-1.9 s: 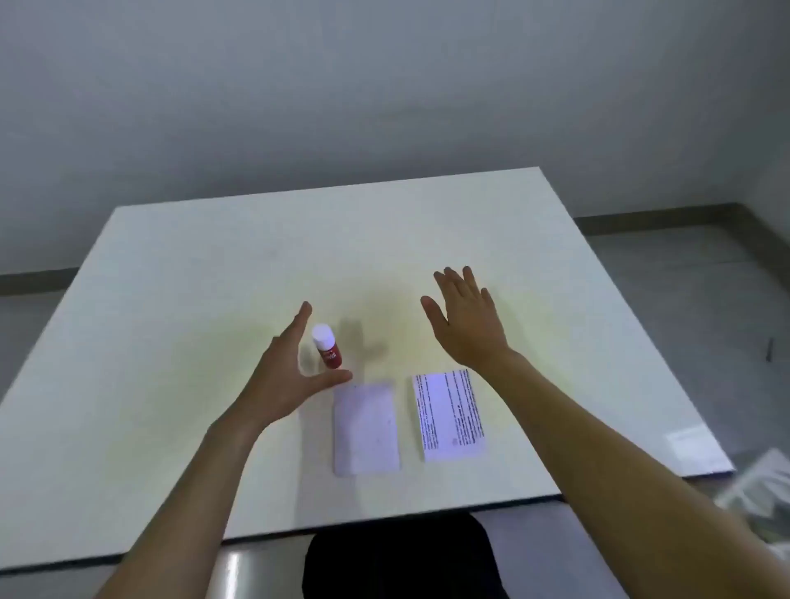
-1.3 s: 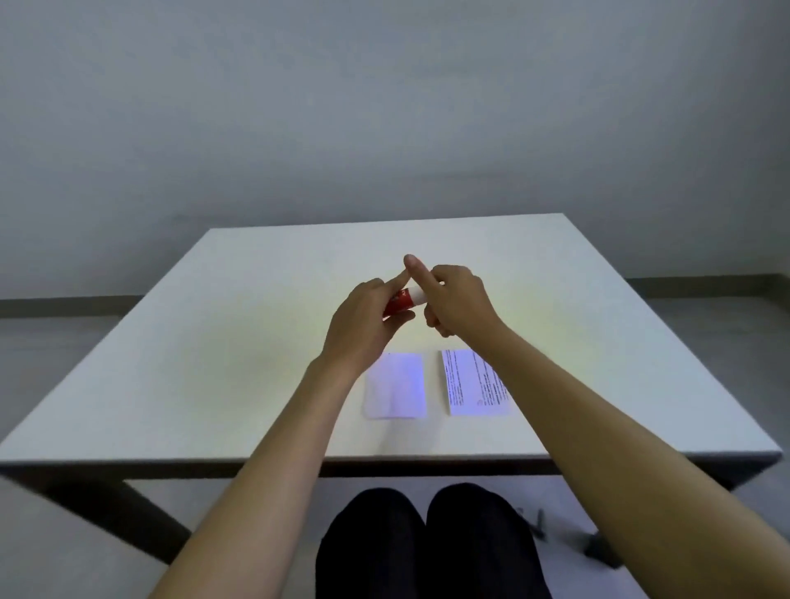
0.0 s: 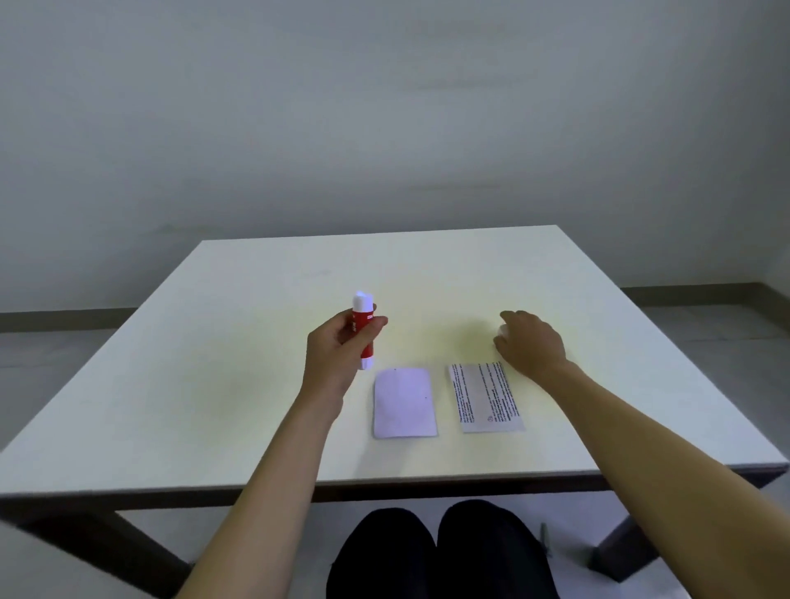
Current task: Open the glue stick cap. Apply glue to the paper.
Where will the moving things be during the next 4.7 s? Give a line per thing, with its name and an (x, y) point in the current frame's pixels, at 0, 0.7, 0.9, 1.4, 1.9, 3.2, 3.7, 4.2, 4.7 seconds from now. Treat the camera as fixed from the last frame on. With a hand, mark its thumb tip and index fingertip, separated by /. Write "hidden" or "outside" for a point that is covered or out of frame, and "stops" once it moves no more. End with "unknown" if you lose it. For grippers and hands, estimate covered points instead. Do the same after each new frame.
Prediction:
red and white glue stick: (364, 330) (399, 313) (391, 315) (405, 318) (408, 319) (422, 369) (425, 378) (439, 397) (437, 385)
left hand: (380, 319)/(382, 321) (414, 301)/(408, 307) (404, 304)/(399, 311) (410, 312)/(406, 311) (414, 315)/(410, 314) (396, 422)/(383, 358) (397, 431)/(382, 357) stops
right hand: (507, 335)/(509, 323) (424, 314)/(422, 354) (417, 325)/(405, 326) (428, 317)/(419, 351) (434, 314)/(423, 351) (416, 375)/(414, 368) (421, 381)/(420, 376) (437, 396)/(433, 397) (438, 368)/(442, 376)

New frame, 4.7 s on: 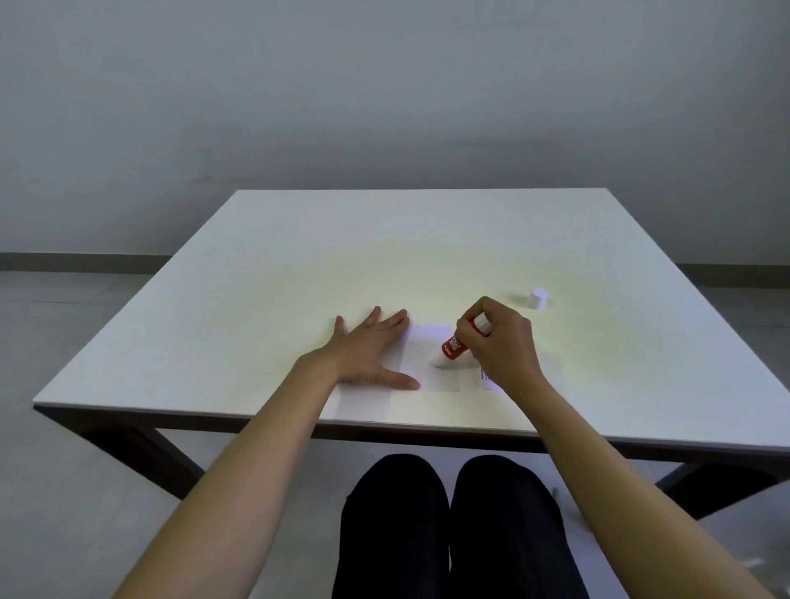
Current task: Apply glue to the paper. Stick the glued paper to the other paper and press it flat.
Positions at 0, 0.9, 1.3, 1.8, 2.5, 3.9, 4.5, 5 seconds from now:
red and white glue stick: (462, 341) (470, 318) (472, 306) (426, 265) (415, 274) stops
blank white paper: (430, 358) (430, 358) (430, 358) (430, 358) (422, 371) (519, 332) (512, 350) (510, 355)
left hand: (417, 383)/(409, 313) (418, 381)/(406, 312) (426, 312)/(420, 292) (425, 260)/(430, 277) (420, 273)/(407, 254) (486, 338)/(484, 341) (481, 349)/(484, 352) (479, 350)/(471, 346)
right hand: (463, 324)/(467, 332) (472, 298)/(475, 306) (484, 300)/(482, 302) (426, 354)/(430, 325) (405, 418)/(417, 382) (541, 348)/(547, 359) (534, 368)/(550, 376) (527, 368)/(532, 346)

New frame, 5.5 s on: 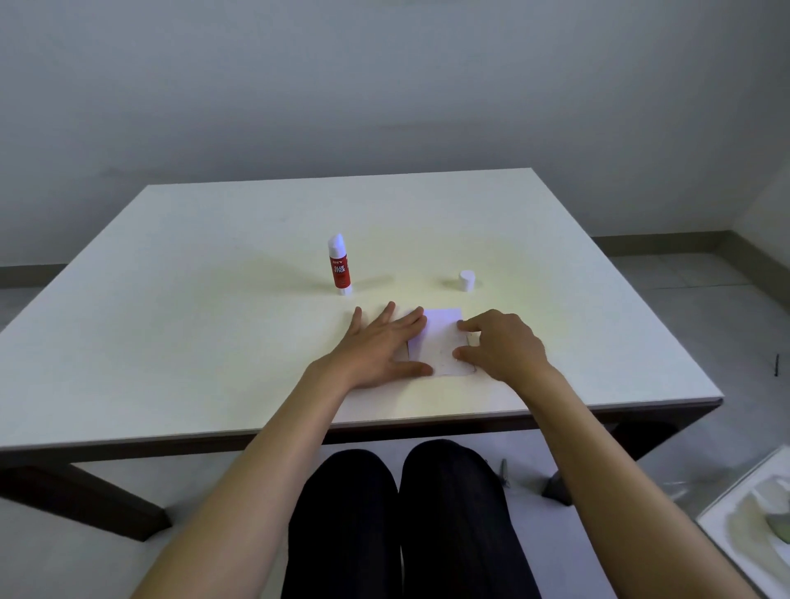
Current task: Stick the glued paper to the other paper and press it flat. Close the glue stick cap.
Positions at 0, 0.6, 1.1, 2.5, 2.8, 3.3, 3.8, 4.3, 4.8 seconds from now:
red and white glue stick: (341, 268) (341, 268) (341, 268) (341, 268) (341, 268) (341, 268) (341, 268) (340, 266) (413, 256)
left hand: (431, 365)/(426, 313) (431, 367)/(422, 305) (432, 367)/(419, 303) (431, 368)/(417, 304) (431, 368)/(417, 304) (433, 370)/(418, 305) (426, 354)/(418, 301) (347, 263)/(347, 272) (412, 249)/(415, 255)
right hand: (459, 346)/(463, 317) (417, 373)/(416, 323) (420, 360)/(414, 318) (456, 370)/(449, 323) (478, 400)/(457, 349) (431, 344)/(432, 310) (416, 376)/(410, 328) (439, 311)/(434, 295) (445, 268)/(421, 289)

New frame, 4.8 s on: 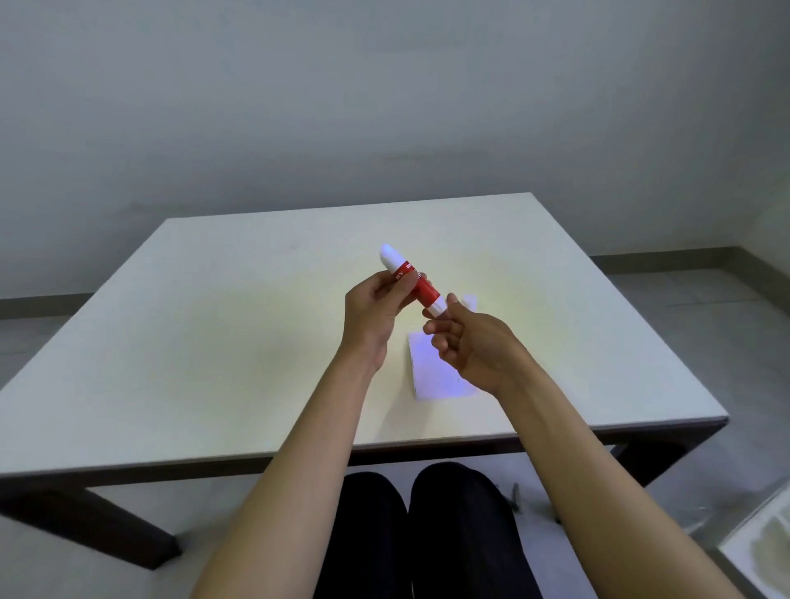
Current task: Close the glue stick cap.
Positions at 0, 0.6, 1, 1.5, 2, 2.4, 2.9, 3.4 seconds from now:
red and white glue stick: (415, 282) (416, 280) (414, 276) (392, 285) (397, 291) (406, 297) (407, 306) (409, 304)
white glue stick cap: (470, 303) (470, 303) (467, 296) (463, 287) (458, 277) (430, 278) (427, 295) (421, 286)
left hand: (414, 276)/(417, 281) (419, 273)/(418, 273) (421, 264)/(410, 264) (400, 271)/(393, 269) (404, 292)/(404, 285) (418, 300)/(419, 287) (419, 309)/(415, 299) (418, 310)/(408, 300)
right hand: (446, 293)/(423, 314) (444, 291)/(413, 315) (417, 298)/(430, 297) (429, 315)/(448, 274) (458, 278)/(460, 261) (436, 283)/(425, 261) (428, 291)/(425, 292) (441, 272)/(459, 318)

